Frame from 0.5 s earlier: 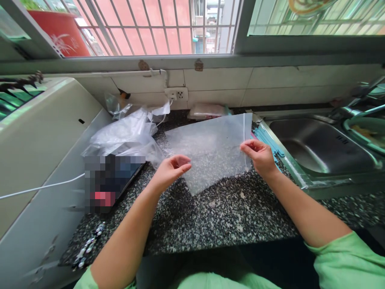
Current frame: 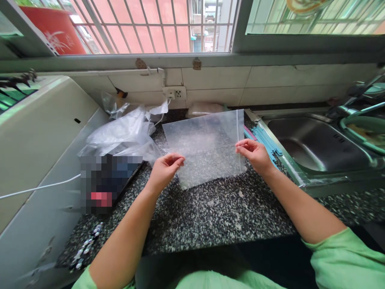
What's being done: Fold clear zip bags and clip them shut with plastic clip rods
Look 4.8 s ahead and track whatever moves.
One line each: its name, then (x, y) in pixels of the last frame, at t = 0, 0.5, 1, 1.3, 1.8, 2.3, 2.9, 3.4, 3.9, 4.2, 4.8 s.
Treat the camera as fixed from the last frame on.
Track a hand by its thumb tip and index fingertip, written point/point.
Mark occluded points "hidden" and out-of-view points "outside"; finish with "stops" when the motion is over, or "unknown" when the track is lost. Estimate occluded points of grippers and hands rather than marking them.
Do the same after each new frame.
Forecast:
clear zip bag: (206, 149) (207, 150) (207, 152) (206, 151) (209, 168) (210, 166) (210, 158) (207, 151) (207, 156) (208, 159) (209, 159)
left hand: (187, 159)/(184, 161) (180, 155)/(179, 157) (178, 155)/(176, 154) (175, 155)/(175, 152) (170, 158)/(173, 157) (176, 156)/(174, 153) (182, 159)/(182, 150) (183, 158)/(184, 155) (188, 161)/(191, 157) (196, 165)/(197, 159) (198, 165)/(199, 158)
right hand: (235, 147)/(236, 146) (235, 148)/(238, 151) (235, 148)/(236, 150) (234, 149)/(236, 148) (236, 152)/(240, 149) (239, 149)/(239, 148) (240, 144)/(241, 141) (238, 152)/(234, 153) (234, 160)/(228, 162) (231, 164)/(224, 166) (227, 166)/(220, 167)

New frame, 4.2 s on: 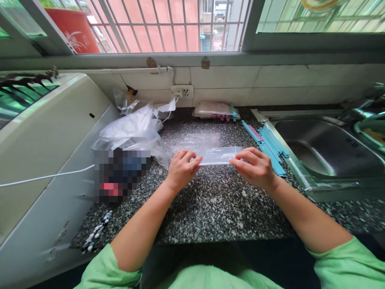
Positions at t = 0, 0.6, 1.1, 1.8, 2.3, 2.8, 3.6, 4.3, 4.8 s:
clear zip bag: (213, 157) (214, 157) (213, 155) (210, 157) (210, 155) (209, 155) (212, 156) (207, 157) (207, 167)
left hand: (200, 163)/(202, 157) (203, 162)/(203, 155) (203, 163)/(205, 155) (205, 168)/(211, 167) (205, 168)/(209, 168) (204, 168)/(208, 167) (207, 170)/(209, 168) (206, 172)/(209, 172) (214, 172)/(219, 156)
right hand: (236, 163)/(229, 164) (232, 164)/(225, 165) (232, 160)/(228, 162) (228, 162)/(227, 160) (231, 162)/(227, 161) (228, 165)/(226, 164) (231, 165)/(228, 167) (231, 161)/(228, 161) (232, 168)/(227, 172)

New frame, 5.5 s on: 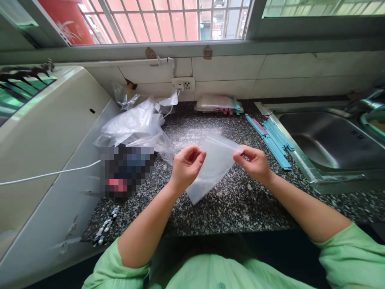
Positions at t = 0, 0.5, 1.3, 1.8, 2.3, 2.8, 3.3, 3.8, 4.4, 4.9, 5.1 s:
clear zip bag: (211, 166) (214, 179) (212, 177) (209, 175) (208, 177) (205, 179) (203, 180) (206, 185) (205, 186) (201, 181) (202, 181)
teal plastic clip rod: (256, 126) (256, 126) (256, 126) (256, 126) (255, 127) (243, 126) (216, 147) (210, 155) (207, 154) (211, 153) (211, 152)
right hand: (232, 156)/(235, 161) (223, 164)/(228, 168) (224, 161)/(226, 165) (232, 149)/(232, 153) (254, 131)/(259, 128) (247, 134)/(250, 135) (230, 155)/(230, 153) (227, 160)/(225, 158) (230, 157)/(228, 154) (229, 159)/(226, 156) (229, 159)/(226, 157)

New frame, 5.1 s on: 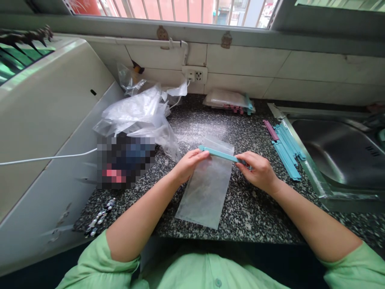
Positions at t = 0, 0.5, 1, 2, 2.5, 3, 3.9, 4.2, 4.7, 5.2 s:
clear zip bag: (206, 183) (205, 187) (208, 191) (207, 187) (206, 187) (206, 187) (205, 184) stops
teal plastic clip rod: (221, 154) (217, 158) (218, 158) (219, 156) (221, 154) (227, 154) (247, 154) stops
left hand: (209, 152)/(210, 158) (205, 145)/(211, 158) (202, 145)/(208, 160) (201, 145)/(204, 159) (200, 145)/(203, 156) (198, 144)/(202, 155) (193, 142)/(197, 151) (191, 142)/(195, 148) (188, 141)/(192, 146) (187, 140)/(191, 145)
right hand: (237, 163)/(234, 160) (235, 166)/(233, 164) (237, 165)/(233, 163) (239, 163)/(234, 159) (240, 162)/(236, 159) (244, 160)/(242, 157) (250, 157)/(249, 154) (250, 157)/(251, 154) (251, 158)/(253, 153) (251, 155)/(253, 150)

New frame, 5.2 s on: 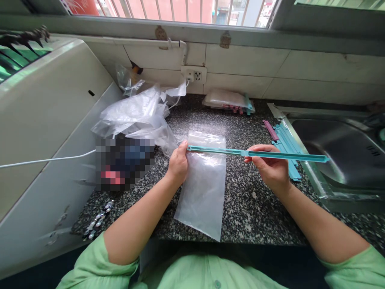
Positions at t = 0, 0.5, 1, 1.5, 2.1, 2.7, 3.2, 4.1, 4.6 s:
clear zip bag: (202, 185) (203, 182) (203, 182) (204, 183) (207, 180) (211, 188) (212, 186) (211, 186) (212, 190)
teal plastic clip rod: (246, 153) (246, 152) (246, 156) (246, 157) (258, 148) (244, 157) (241, 160) (241, 157) (220, 154)
left hand: (186, 140)/(190, 146) (187, 141)/(192, 144) (192, 143)/(196, 150) (193, 143)/(197, 149) (205, 147)/(206, 155) (213, 154)/(213, 162) (210, 151)/(206, 160) (207, 152)/(202, 158) (209, 154)/(203, 163)
right hand: (251, 156)/(252, 151) (250, 156)/(252, 150) (243, 159)/(243, 154) (241, 157)/(244, 163) (256, 147)/(256, 154) (241, 156)/(243, 164) (238, 160)/(240, 166) (242, 162)/(239, 155) (241, 163)/(237, 158)

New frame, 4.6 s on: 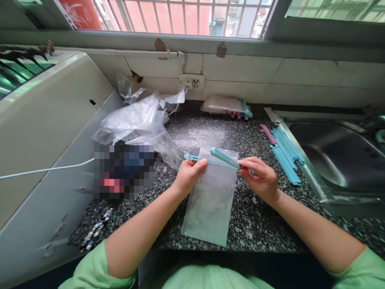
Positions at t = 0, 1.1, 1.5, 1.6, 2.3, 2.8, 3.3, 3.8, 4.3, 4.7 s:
clear zip bag: (211, 196) (208, 198) (208, 198) (207, 198) (207, 207) (207, 208) (205, 202) (214, 197) (227, 176) (222, 185)
teal plastic clip rod: (219, 160) (212, 161) (213, 161) (213, 162) (218, 172) (218, 171) (218, 169) (225, 162) (238, 147) (232, 153)
left hand: (207, 160)/(202, 169) (209, 163)/(206, 168) (203, 154)/(195, 165) (203, 155)/(196, 165) (211, 165)/(208, 166) (213, 166)/(208, 167) (214, 166)/(209, 167) (220, 182)/(206, 188) (221, 186)/(201, 192) (222, 191)/(206, 196)
right hand: (240, 169)/(236, 164) (235, 171)/(226, 165) (235, 172)/(228, 165) (235, 171)/(233, 160) (230, 180)/(231, 181) (229, 180)/(232, 182) (230, 178)/(233, 179) (236, 171)/(239, 171) (247, 157)/(250, 156) (244, 164)/(245, 162)

